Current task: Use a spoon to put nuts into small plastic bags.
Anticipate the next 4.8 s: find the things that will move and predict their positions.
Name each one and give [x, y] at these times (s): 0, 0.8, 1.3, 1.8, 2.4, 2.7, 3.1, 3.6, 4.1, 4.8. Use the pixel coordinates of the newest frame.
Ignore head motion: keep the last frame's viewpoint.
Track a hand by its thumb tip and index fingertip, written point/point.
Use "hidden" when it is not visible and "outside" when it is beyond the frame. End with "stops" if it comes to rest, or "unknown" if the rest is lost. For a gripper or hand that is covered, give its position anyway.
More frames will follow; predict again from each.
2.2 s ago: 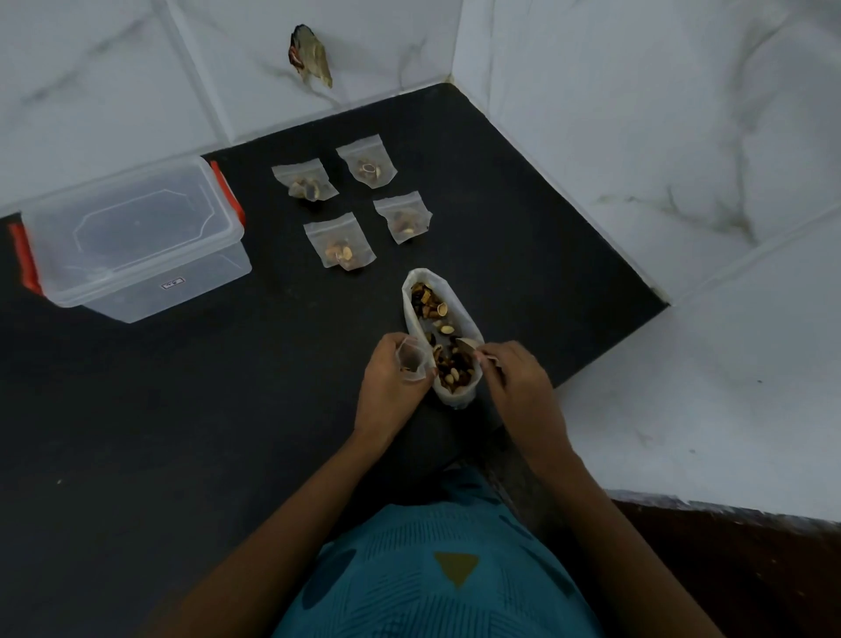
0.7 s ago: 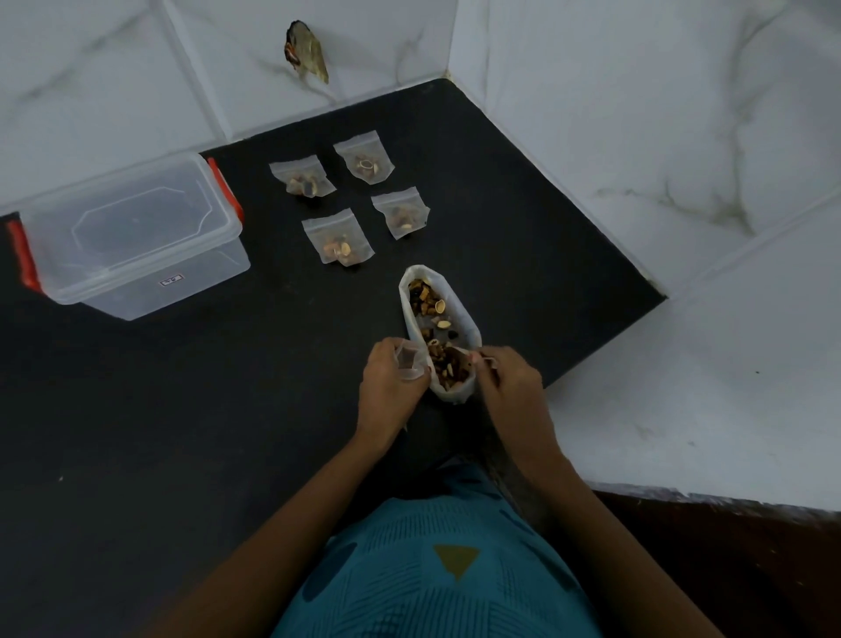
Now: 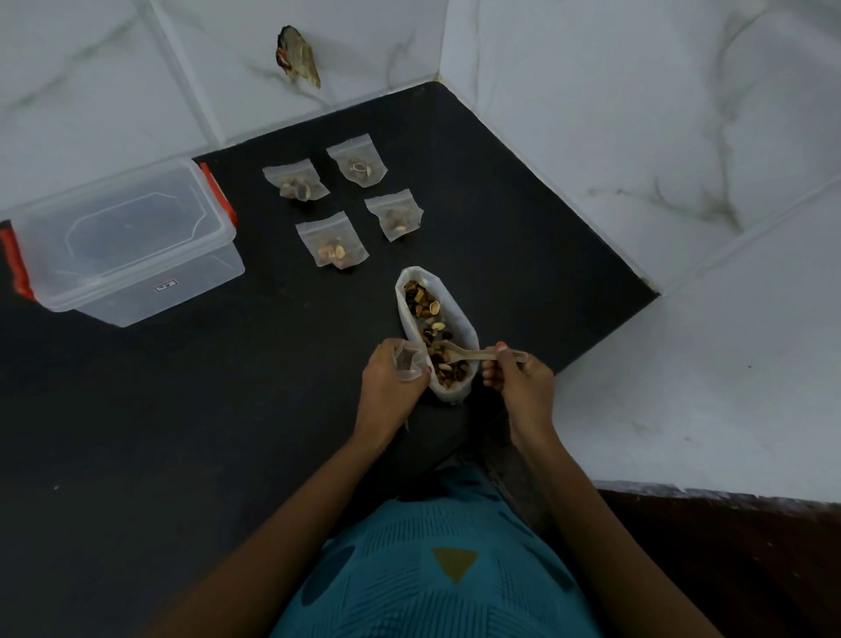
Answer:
wooden spoon: [478, 355] [481, 347] [478, 325] [448, 339] [489, 312] [478, 349] [473, 349] [472, 354] stops
small clear zip bag of nuts: [409, 362] [407, 359] [414, 346] [431, 343] [414, 339] [407, 359] [409, 362] stops
left hand: [427, 364]/[420, 348] [437, 366]/[415, 339] [443, 360]/[414, 319] [457, 349]/[441, 322] [438, 349]/[416, 309] [436, 371]/[408, 338] [431, 369]/[409, 343] [428, 369]/[412, 347] [431, 370]/[415, 349] [438, 373]/[420, 351]
right hand: [501, 344]/[487, 352] [514, 339]/[498, 343] [511, 308]/[497, 316] [430, 332]/[422, 323] [519, 302]/[506, 299] [494, 344]/[486, 344] [482, 351]/[477, 346] [497, 340]/[483, 352] [492, 345]/[479, 348] [499, 348]/[487, 354]

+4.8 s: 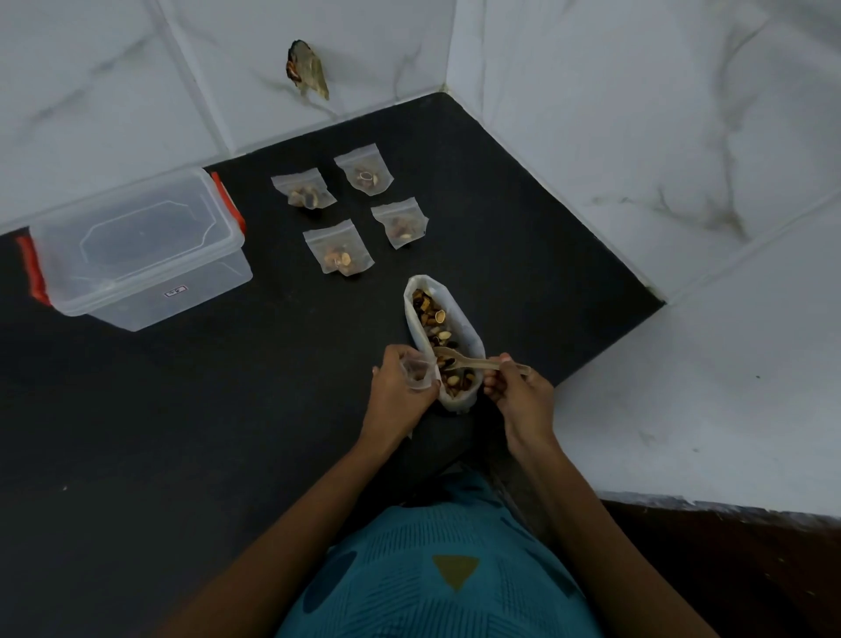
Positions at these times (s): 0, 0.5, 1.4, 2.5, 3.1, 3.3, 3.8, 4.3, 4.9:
wooden spoon: [478, 364] [497, 349] [459, 344] [455, 353] [464, 337] [454, 349] [447, 360] [463, 341] [477, 353]
small clear zip bag of nuts: [417, 372] [415, 363] [438, 343] [419, 327] [424, 328] [419, 325] [413, 322] [411, 320] [404, 337]
left hand: [441, 380]/[424, 358] [444, 379]/[416, 343] [475, 348]/[443, 309] [446, 337]/[415, 286] [446, 339]/[416, 287] [445, 331]/[413, 284] [437, 338]/[401, 283] [432, 329]/[400, 278] [429, 350]/[397, 296]
right hand: [503, 355]/[491, 361] [534, 344]/[517, 345] [461, 348]/[453, 340] [475, 378]/[463, 358] [491, 363]/[476, 347] [475, 383]/[464, 360] [477, 390]/[464, 367] [492, 361]/[478, 341] [501, 350]/[486, 353]

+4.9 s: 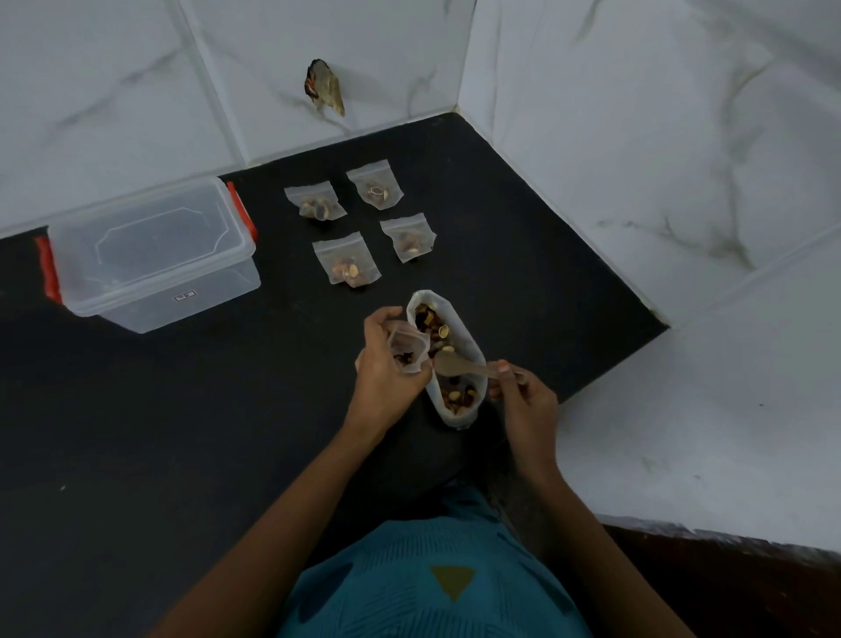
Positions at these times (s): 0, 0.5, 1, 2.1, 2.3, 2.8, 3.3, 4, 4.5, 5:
small clear zip bag of nuts: [407, 350] [419, 355] [428, 357] [425, 338] [418, 338] [399, 333] [407, 333] [407, 337] [414, 331] [410, 325]
left hand: [432, 364]/[402, 309] [448, 374]/[416, 314] [456, 390]/[426, 309] [390, 302]/[398, 301] [407, 296]/[406, 281] [397, 304]/[393, 289] [409, 307]/[411, 294] [401, 306]/[401, 294] [389, 297]/[413, 295] [376, 289]/[404, 296]
right hand: [503, 367]/[488, 369] [507, 372]/[514, 356] [443, 356]/[437, 354] [446, 311]/[451, 286] [440, 311]/[443, 294] [432, 295]/[420, 282] [421, 301]/[414, 290] [405, 312]/[404, 297] [419, 305]/[411, 297] [429, 298]/[409, 295]

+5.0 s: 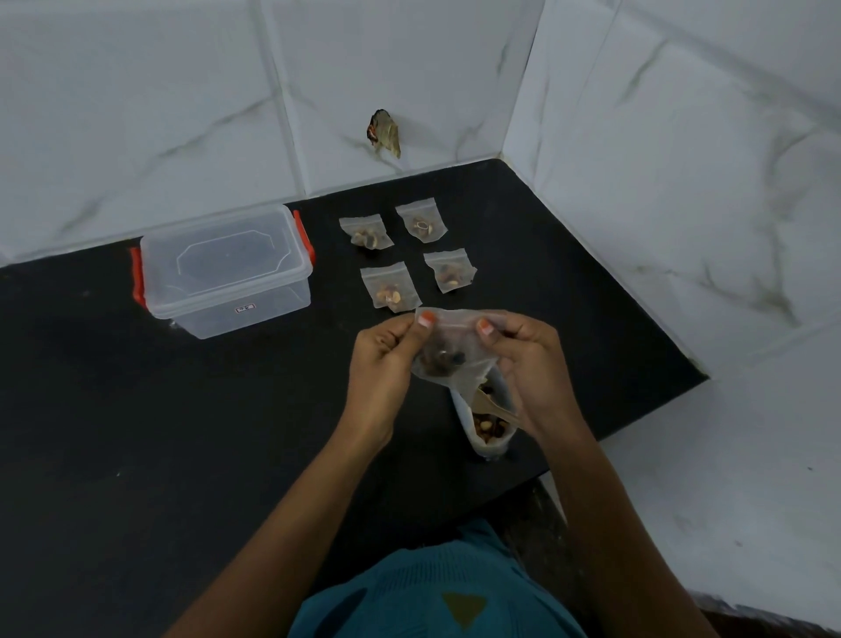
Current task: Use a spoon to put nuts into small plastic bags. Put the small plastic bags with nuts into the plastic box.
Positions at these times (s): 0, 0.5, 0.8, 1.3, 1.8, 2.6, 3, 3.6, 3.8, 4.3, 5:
small clear zip bag of nuts: [455, 350] [457, 333] [458, 318] [484, 267] [486, 218] [477, 198] [485, 211] stops
clear plastic box with red latches: [230, 289] [230, 289] [230, 289] [230, 289] [230, 289] [230, 289] [230, 289] [230, 289] [240, 283] [238, 304] [265, 433]
clear plastic box lid: [225, 258] [225, 258] [225, 258] [225, 258] [225, 258] [225, 258] [225, 258] [225, 258] [225, 256] [226, 282] [261, 427]
left hand: [429, 314]/[455, 322] [431, 301]/[457, 307] [432, 275]/[456, 278] [462, 240]/[465, 237] [474, 203]/[468, 205] [451, 196]/[443, 178] [378, 222]/[349, 194] [196, 263]/[149, 229] [181, 266]/[145, 241] [165, 291]/[140, 264] [197, 454]/[176, 410]
right hand: [476, 326]/[459, 321] [486, 299]/[471, 298] [488, 281]/[474, 276] [493, 232]/[483, 230] [498, 201]/[499, 195] [478, 197]/[478, 186] [400, 226]/[410, 200] [278, 248]/[292, 209] [284, 242]/[303, 211] [289, 271]/[311, 239] [335, 411]/[360, 361]

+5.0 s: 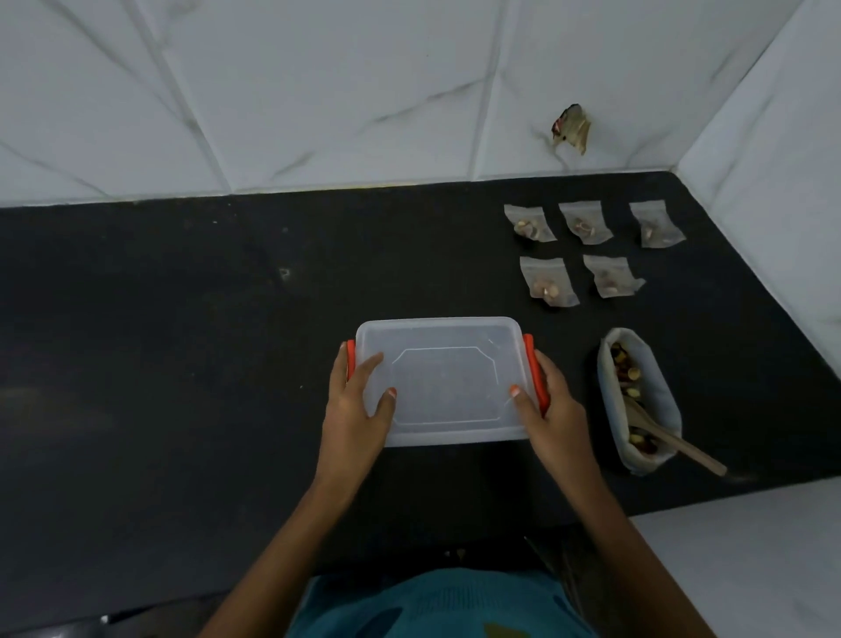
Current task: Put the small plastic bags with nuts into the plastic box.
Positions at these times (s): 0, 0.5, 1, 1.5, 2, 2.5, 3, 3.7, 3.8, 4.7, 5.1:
clear plastic box lid: [444, 379] [444, 380] [444, 380] [444, 380] [444, 380] [444, 380] [445, 379] [449, 375] [449, 377] [452, 350] [424, 253]
left hand: [393, 387]/[378, 344] [497, 379]/[463, 328] [498, 387]/[471, 322] [413, 348]/[396, 309] [348, 369]/[360, 374] [339, 340]/[359, 337] [325, 319]/[384, 325] [328, 314]/[387, 324] [342, 313]/[388, 324] [369, 346]/[366, 330] [352, 242]/[344, 232]
right hand: [513, 383]/[538, 342] [523, 362]/[531, 341] [544, 366]/[526, 371] [445, 343]/[449, 312] [377, 370]/[396, 314] [391, 341]/[400, 303] [385, 315]/[383, 313] [389, 307]/[389, 304] [387, 318]/[385, 305] [535, 325]/[538, 305] [489, 239]/[496, 227]

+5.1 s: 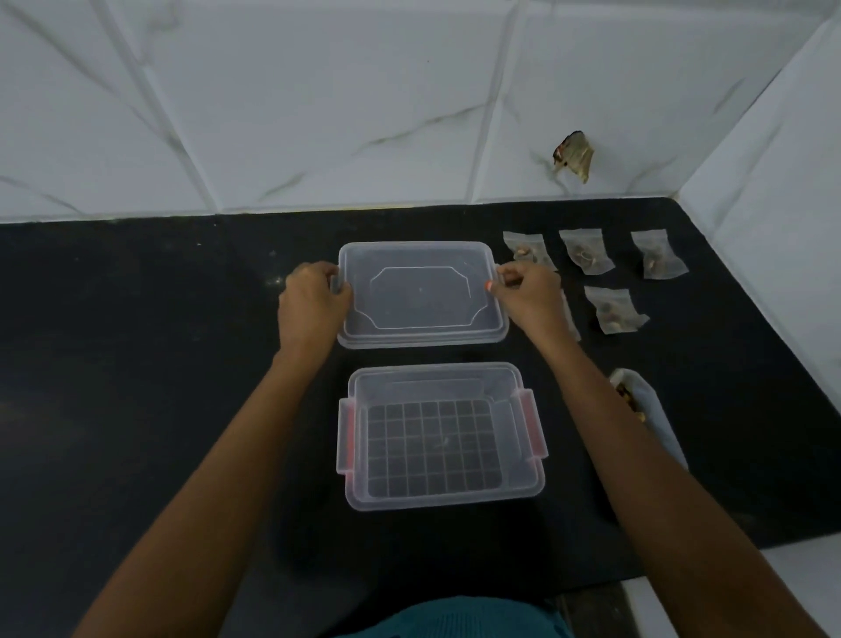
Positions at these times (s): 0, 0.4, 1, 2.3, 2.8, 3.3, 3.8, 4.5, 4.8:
small clear zip bag of nuts: [568, 316] [568, 316] [568, 316] [556, 313] [527, 353] [406, 439] [411, 437] [410, 450] [428, 461]
small clear zip bag of nuts: [615, 310] [615, 310] [615, 310] [617, 307] [590, 338] [491, 419] [463, 431] [459, 446] [469, 450]
clear plastic box lid: [420, 293] [414, 321] stops
left hand: [343, 279]/[335, 267] [350, 317]/[347, 310] [410, 294]/[392, 276] [553, 316]/[532, 302] [525, 354]/[502, 331] [403, 425]/[391, 389] [406, 432]/[397, 411] [407, 451]/[403, 414] [430, 420]/[420, 392]
right hand: [490, 278]/[497, 264] [469, 312]/[478, 296] [500, 297]/[506, 283] [612, 307]/[617, 306] [586, 341]/[584, 328] [481, 417]/[508, 376] [460, 426]/[471, 411] [458, 433]/[463, 425] [474, 414]/[478, 394]

